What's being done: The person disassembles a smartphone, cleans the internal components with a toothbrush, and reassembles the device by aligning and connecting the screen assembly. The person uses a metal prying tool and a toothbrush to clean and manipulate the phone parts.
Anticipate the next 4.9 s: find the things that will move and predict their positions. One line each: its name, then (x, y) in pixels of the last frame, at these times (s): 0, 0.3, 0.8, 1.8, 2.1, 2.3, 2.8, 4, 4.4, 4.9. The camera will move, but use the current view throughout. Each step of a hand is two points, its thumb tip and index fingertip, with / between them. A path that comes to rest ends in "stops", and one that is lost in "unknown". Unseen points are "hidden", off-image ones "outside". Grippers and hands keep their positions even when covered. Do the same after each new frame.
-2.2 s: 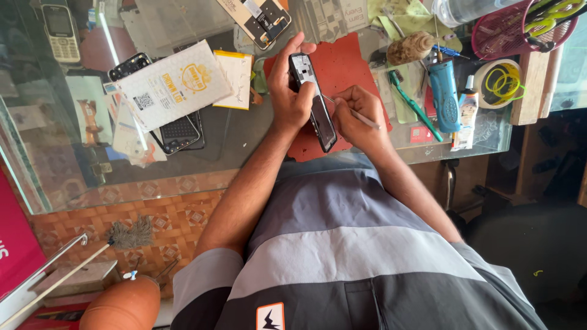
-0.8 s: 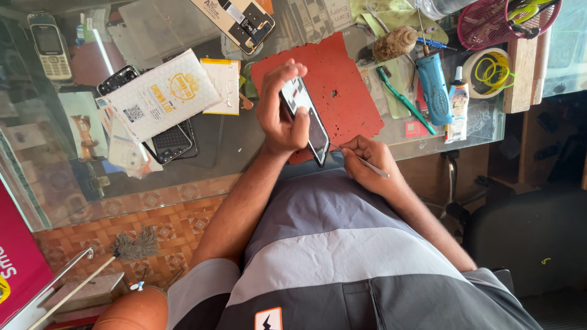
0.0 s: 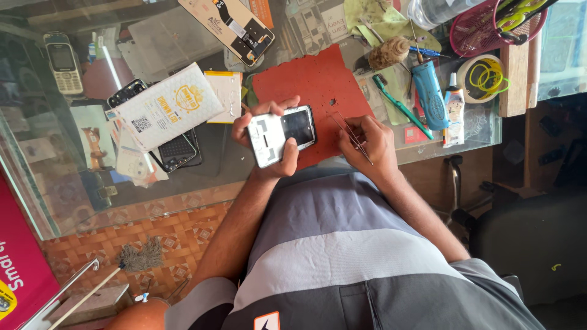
smartphone chassis frame: (282, 135) (280, 138) (277, 136) (276, 135) (275, 133) (275, 126) (275, 117) (287, 119) stops
thin metal prying tool: (352, 138) (344, 142) (340, 139) (335, 141) (311, 135) (304, 131) (365, 120) (401, 80) stops
green toothbrush: (404, 108) (404, 108) (404, 108) (404, 108) (404, 108) (404, 108) (404, 108) (377, 95) (299, 102) (310, 93)
left hand: (291, 139)/(251, 115) (290, 141)/(246, 120) (287, 139)/(244, 119) (288, 138)/(241, 116) (287, 131)/(242, 107) (282, 127)/(251, 102) (267, 107)/(260, 71) (277, 94)/(271, 91) stops
right hand: (344, 132)/(349, 125) (331, 130)/(334, 129) (325, 127)/(327, 123) (321, 125)/(326, 125) (311, 128)/(313, 123) (308, 130)/(309, 120) (372, 120)/(369, 92) (385, 120)/(371, 82) (303, 112)/(284, 83) (312, 106)/(297, 77)

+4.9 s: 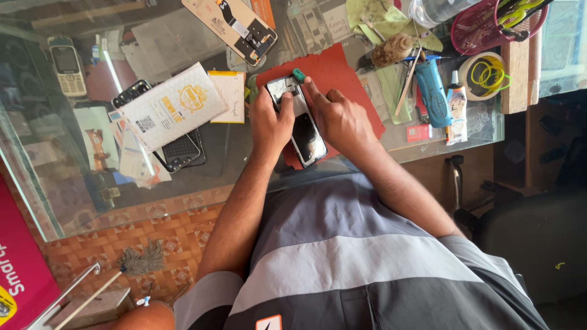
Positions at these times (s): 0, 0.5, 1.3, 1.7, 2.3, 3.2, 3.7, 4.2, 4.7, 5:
smartphone chassis frame: (297, 120) (297, 122) (301, 125) (304, 126) (306, 129) (305, 138) (302, 129) (298, 122) (295, 117) (295, 117)
green toothbrush: (320, 95) (332, 127) (337, 139) (333, 132) (358, 174) (354, 175) (350, 158) (362, 164) (373, 76) (373, 76)
left hand: (289, 94)/(284, 92) (288, 94)/(282, 95) (292, 95)/(286, 97) (295, 94)/(289, 97) (293, 98)/(288, 97) (285, 115)/(280, 102) (284, 105)/(281, 100) (286, 95)/(281, 92) (257, 107)/(205, 61) (221, 117)/(184, 58)
right hand: (322, 108)/(307, 80) (343, 145)/(320, 113) (343, 154)/(325, 120) (342, 151)/(327, 117) (367, 192)/(347, 161) (360, 190)/(344, 163) (356, 171)/(341, 142) (377, 178)/(350, 151) (332, 120)/(333, 87) (324, 125)/(323, 93)

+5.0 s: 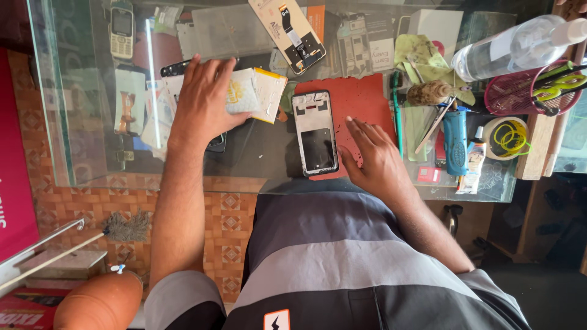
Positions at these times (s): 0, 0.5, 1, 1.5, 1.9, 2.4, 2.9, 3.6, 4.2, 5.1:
smartphone chassis frame: (316, 133) (316, 133) (316, 133) (316, 133) (321, 129) (313, 104) (295, 113) (298, 140) (325, 154) (342, 159)
white padded envelope with yellow logo: (211, 93) (272, 126) (254, 122) (226, 121) stops
green replacement screen with flex cable: hidden hidden (338, 115) (370, 179) (364, 150) (387, 135) (442, 136) (439, 158) (420, 155) (379, 154)
left hand: (249, 117)/(232, 57) (302, 152)/(311, 106) (291, 143)/(290, 95) (284, 132)/(273, 124) (317, 153)/(301, 144) (324, 153)/(275, 104) (295, 136)/(246, 89) (277, 164)/(252, 98) (310, 181)/(300, 116) (330, 188)/(326, 119)
right hand: (342, 150)/(349, 121) (318, 137)/(320, 123) (362, 119)/(368, 119) (388, 157)/(370, 144) (367, 156)/(363, 130) (416, 132)/(375, 116) (434, 165)/(456, 117) (411, 204)/(468, 141) (396, 204)/(444, 134) (364, 198)/(394, 127)

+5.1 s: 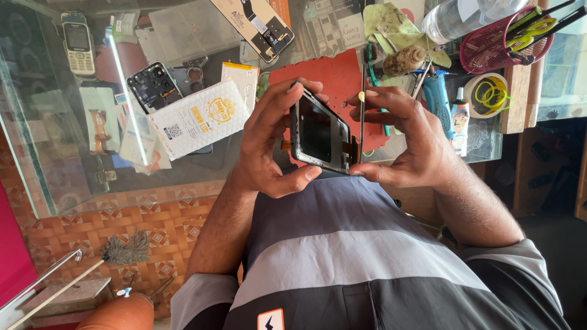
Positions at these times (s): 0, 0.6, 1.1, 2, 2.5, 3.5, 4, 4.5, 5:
smartphone chassis frame: (321, 131) (317, 123) (324, 120) (331, 118) (338, 119) (346, 131) (330, 130) (324, 129) (338, 109)
green replacement screen with flex cable: (361, 124) (383, 80) (376, 95) (387, 85) (392, 81) (413, 74) (408, 89) (386, 96) (393, 89)
left hand: (316, 167)/(299, 92) (317, 139)/(283, 73) (329, 129)/(301, 63) (339, 130)/(310, 60) (347, 137)/(320, 66) (347, 160)/(332, 84) (339, 138)/(318, 72) (327, 120)/(320, 78) (349, 102)/(333, 56)
right hand: (354, 173)/(372, 92) (387, 103)/(378, 62) (350, 154)/(381, 75) (346, 153)/(394, 71) (354, 145)/(403, 71) (375, 142)/(419, 65) (384, 120)/(412, 81) (350, 167)/(407, 82) (370, 143)/(402, 79)

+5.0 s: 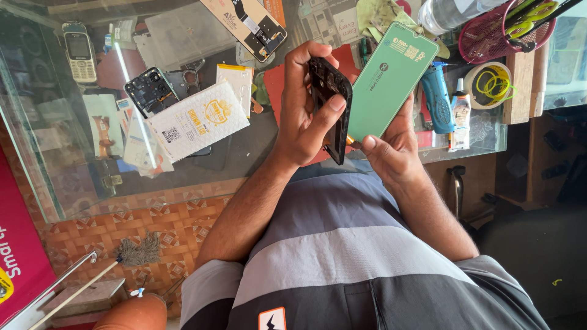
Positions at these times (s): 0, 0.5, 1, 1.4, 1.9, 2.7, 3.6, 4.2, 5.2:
smartphone chassis frame: (330, 108) (336, 103) (335, 103) (335, 106) (310, 128) (303, 136) (328, 133) (328, 131) (329, 101)
green replacement screen with flex cable: (387, 84) (392, 80) (398, 73) (406, 71) (431, 83) (402, 140) (356, 130) (338, 133) (333, 99)
left hand: (341, 100)/(323, 55) (348, 93)/(327, 47) (347, 93)/(327, 46) (346, 97)/(328, 50) (310, 158)/(302, 78) (287, 176)/(281, 86) (336, 178)/(318, 80) (335, 182)/(321, 82) (280, 66)/(292, 60)
right hand: (366, 141)/(397, 73) (357, 140)/(398, 69) (355, 140)/(396, 70) (374, 133)/(404, 76) (436, 134)/(394, 90) (361, 189)/(397, 98) (343, 191)/(357, 101) (338, 190)/(337, 122) (359, 134)/(352, 109)

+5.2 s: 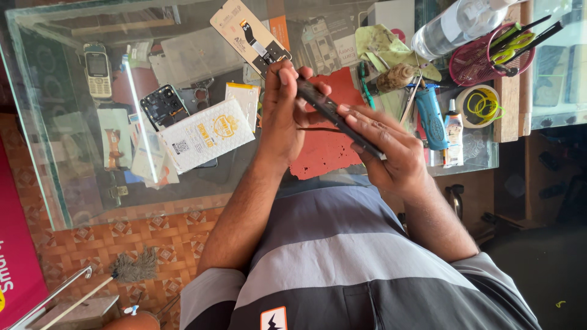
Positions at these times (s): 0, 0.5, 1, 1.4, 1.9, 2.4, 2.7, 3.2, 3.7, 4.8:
smartphone chassis frame: (330, 110) (325, 97) (302, 113) (292, 151) (295, 158) (329, 118) (353, 119) (368, 126) (384, 143) (383, 147)
green replacement screen with flex cable: (334, 108) (331, 110) (318, 128) (302, 151) (304, 158) (332, 133) (348, 134) (367, 122) (381, 140) (380, 145)
left hand: (286, 79)/(297, 74) (316, 98)/(312, 65) (315, 129)/(285, 94) (307, 164)/(308, 126) (313, 167)/(316, 140) (333, 136)/(319, 102) (351, 132)/(341, 101) (359, 142)/(353, 114) (364, 159)/(363, 135) (365, 165)/(364, 139)
right hand: (357, 139)/(351, 115) (363, 132)/(358, 122) (352, 149)/(351, 132) (356, 167)/(363, 144) (361, 166)/(366, 154) (379, 141)/(389, 104) (367, 121)/(379, 99) (376, 135)/(388, 112) (388, 148)/(396, 122) (381, 155)/(396, 130)

